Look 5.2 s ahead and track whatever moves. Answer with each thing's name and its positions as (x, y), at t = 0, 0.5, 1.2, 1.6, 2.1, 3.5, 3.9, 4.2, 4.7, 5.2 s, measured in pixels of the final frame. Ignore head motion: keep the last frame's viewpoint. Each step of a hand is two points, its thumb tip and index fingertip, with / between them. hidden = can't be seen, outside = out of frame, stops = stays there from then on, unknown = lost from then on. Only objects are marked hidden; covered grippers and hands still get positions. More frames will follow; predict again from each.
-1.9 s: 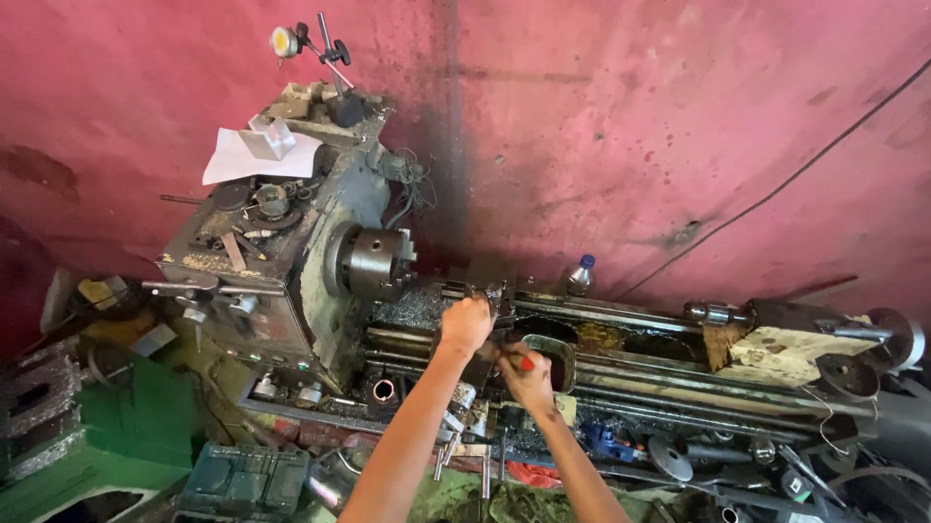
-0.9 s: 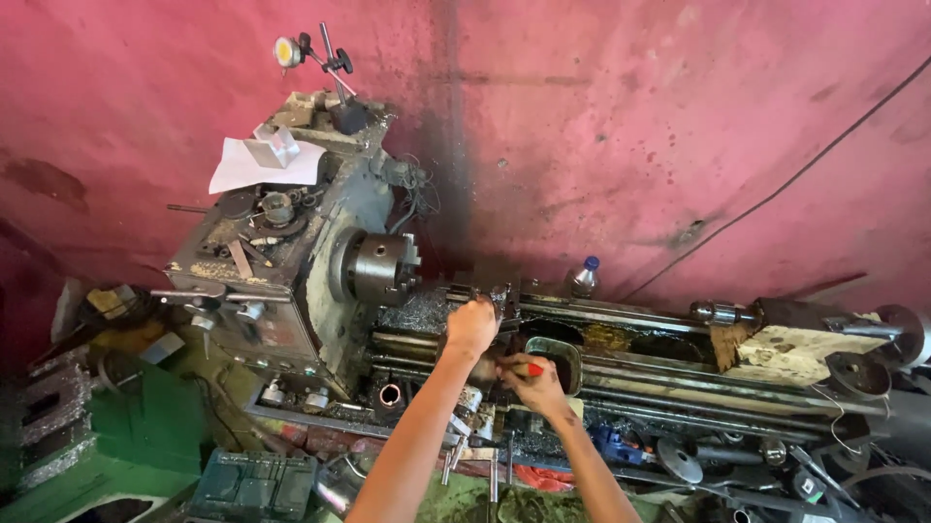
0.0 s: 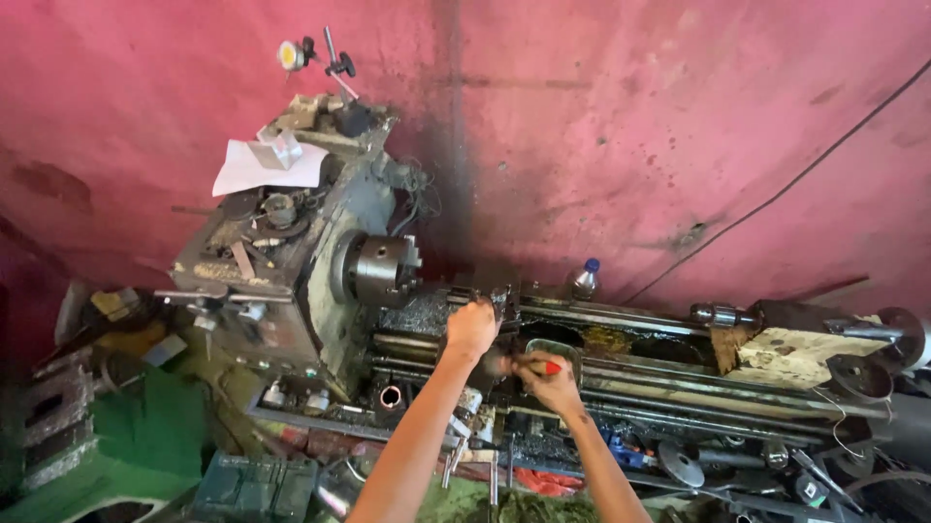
red-handled brush: (524, 365) (530, 354) (510, 364) (503, 376) (508, 369) (504, 379) (510, 373) stops
right hand: (516, 367)/(516, 363) (520, 351)/(522, 347) (493, 372)/(496, 370) (487, 375)/(487, 366) (495, 369)/(497, 369) (491, 379)/(489, 368) (498, 372)/(501, 360) (496, 369)/(498, 366) (483, 374)/(493, 361) (493, 370)/(496, 358)

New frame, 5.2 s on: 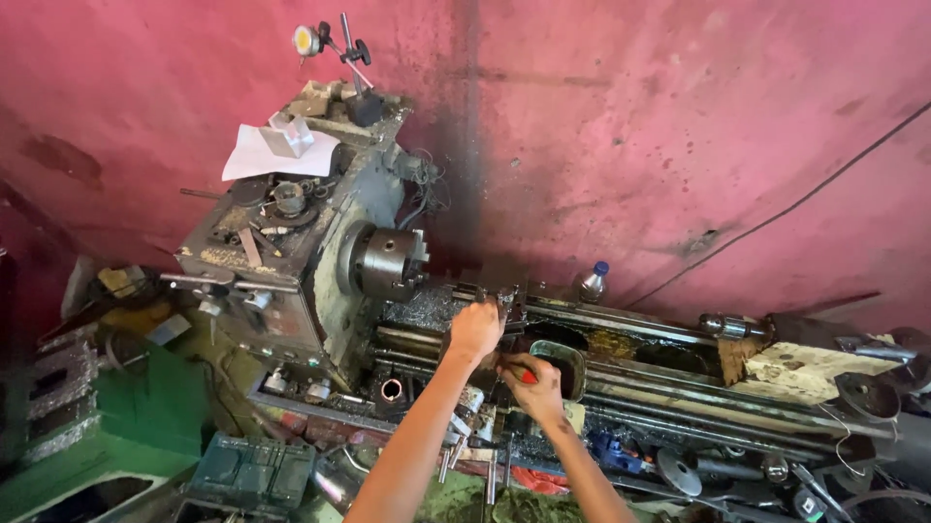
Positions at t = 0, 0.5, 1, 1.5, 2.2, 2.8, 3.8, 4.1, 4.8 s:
red-handled brush: (514, 370) (513, 362) (474, 332) (454, 324) (431, 334) (417, 341) (424, 341) (431, 340) (416, 350)
left hand: (501, 319)/(490, 316) (499, 302)/(490, 320) (417, 247)/(398, 217) (404, 240)/(387, 207) (402, 251)/(388, 220) stops
right hand: (496, 372)/(500, 361) (501, 358)/(503, 349) (463, 327)/(469, 322) (447, 325)/(455, 329) (421, 329)/(429, 332) (408, 338)/(416, 342) (415, 338)/(420, 343) (422, 339)/(426, 343) (411, 346)/(415, 350)

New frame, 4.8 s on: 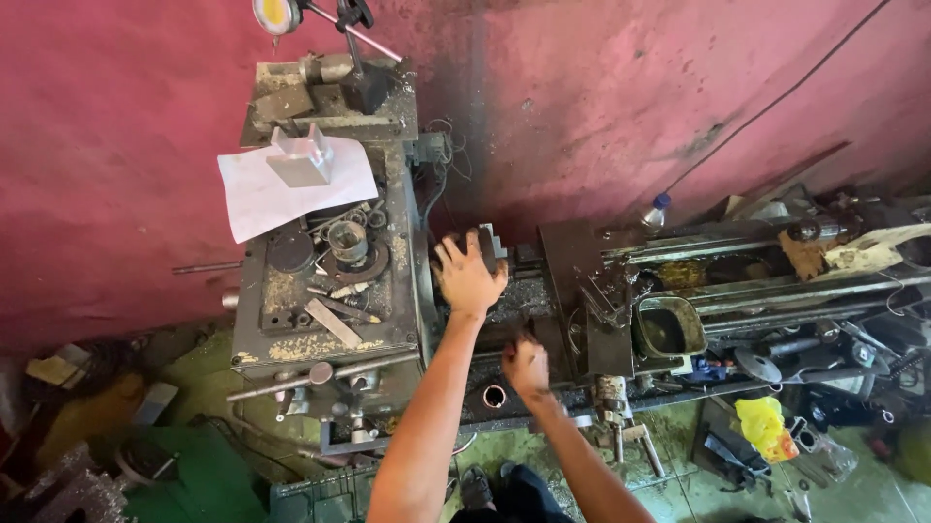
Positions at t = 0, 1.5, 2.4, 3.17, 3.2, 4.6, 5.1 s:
right hand: (508, 345)/(512, 348) (496, 343)/(499, 337) (485, 348)/(484, 346) (499, 346)/(502, 340) (501, 347)/(504, 340) (508, 345)/(513, 338) (509, 351)/(512, 342)

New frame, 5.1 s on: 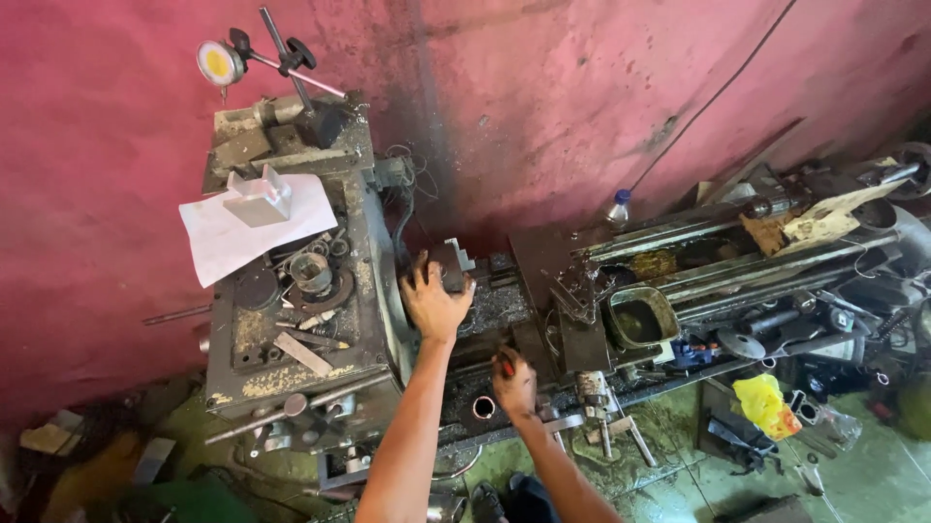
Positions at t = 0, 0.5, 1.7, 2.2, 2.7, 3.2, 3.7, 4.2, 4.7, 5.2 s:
red-handled brush: (503, 363) (497, 365) (512, 343) (512, 326) (491, 264) (492, 268) (493, 232) (502, 236) (502, 236) (475, 249)
left hand: (467, 277)/(441, 266) (468, 278)/(443, 271) (467, 277)/(441, 264) (466, 273)/(446, 269) (465, 274)/(435, 249) (462, 257)/(444, 241) stops
right hand: (493, 359)/(496, 350) (483, 363)/(487, 354) (498, 344)/(499, 339) (494, 330)/(500, 335) (487, 260)/(487, 260) (488, 262)/(493, 265) (489, 240)/(497, 231) (505, 228)/(502, 234) (492, 239)/(502, 232) (464, 254)/(478, 256)

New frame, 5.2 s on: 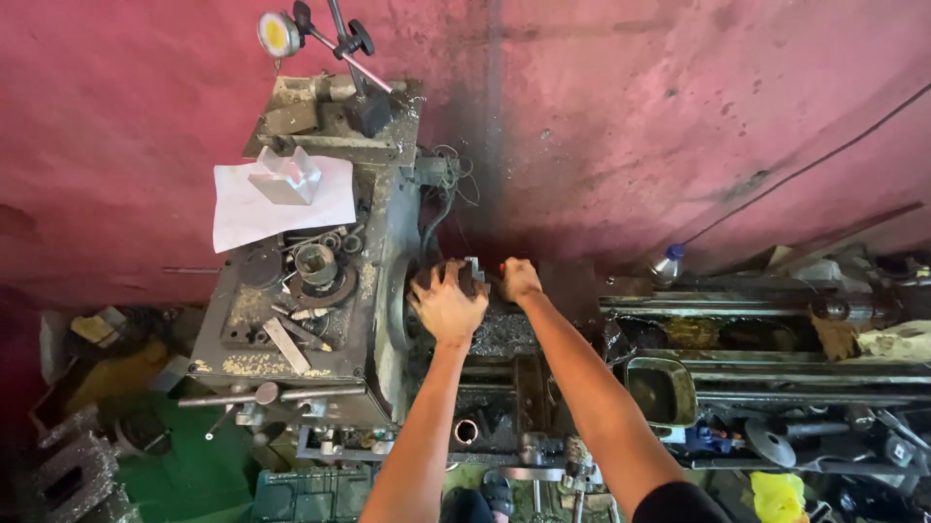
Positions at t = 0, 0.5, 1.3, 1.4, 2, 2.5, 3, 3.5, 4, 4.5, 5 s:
red-handled brush: (503, 270) (499, 267) (494, 273) (491, 275) (489, 272) (502, 269) (501, 274) (503, 277) (504, 286) (518, 296) (523, 319)
right hand: (491, 273)/(505, 277) (494, 260)/(505, 273) (489, 276)/(487, 281) (483, 279)/(482, 280) (481, 275)/(482, 272) (491, 276)/(500, 277) (498, 268)/(501, 275) (502, 277)/(505, 277) (527, 278)/(522, 284) (513, 292)/(523, 298) (536, 350)/(536, 338)

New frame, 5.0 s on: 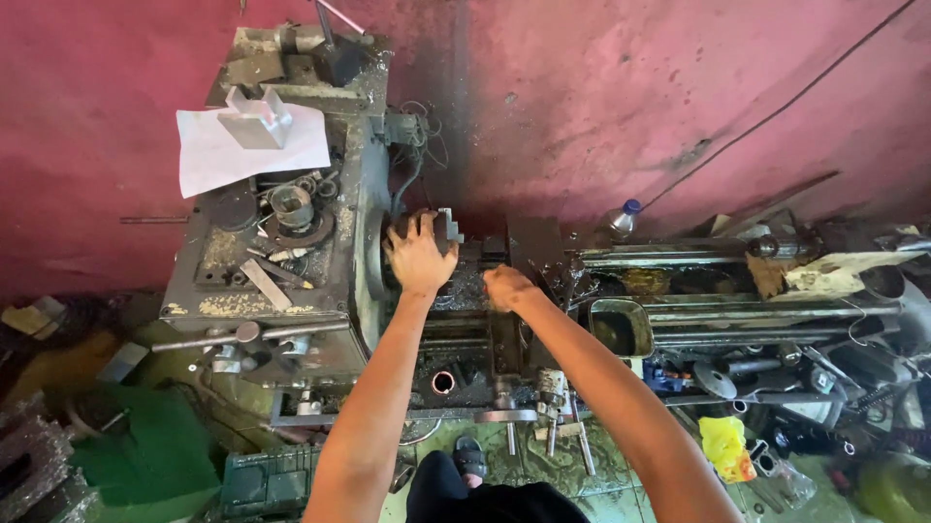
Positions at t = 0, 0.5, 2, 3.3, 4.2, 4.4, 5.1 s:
red-handled brush: (489, 275) (498, 315) (507, 325) (506, 332) (501, 358) (488, 351) (474, 327)
left hand: (451, 249)/(432, 221) (450, 254)/(433, 220) (446, 269)/(443, 237) (448, 293)/(452, 258) (450, 288)/(452, 258) (449, 287)/(451, 258) (447, 296)/(451, 256)
right hand: (502, 302)/(502, 292) (496, 332)/(505, 321) (505, 338)/(514, 335) (497, 344)/(509, 345) (488, 347)/(499, 361) (470, 363)/(484, 364) (471, 323)/(479, 326)

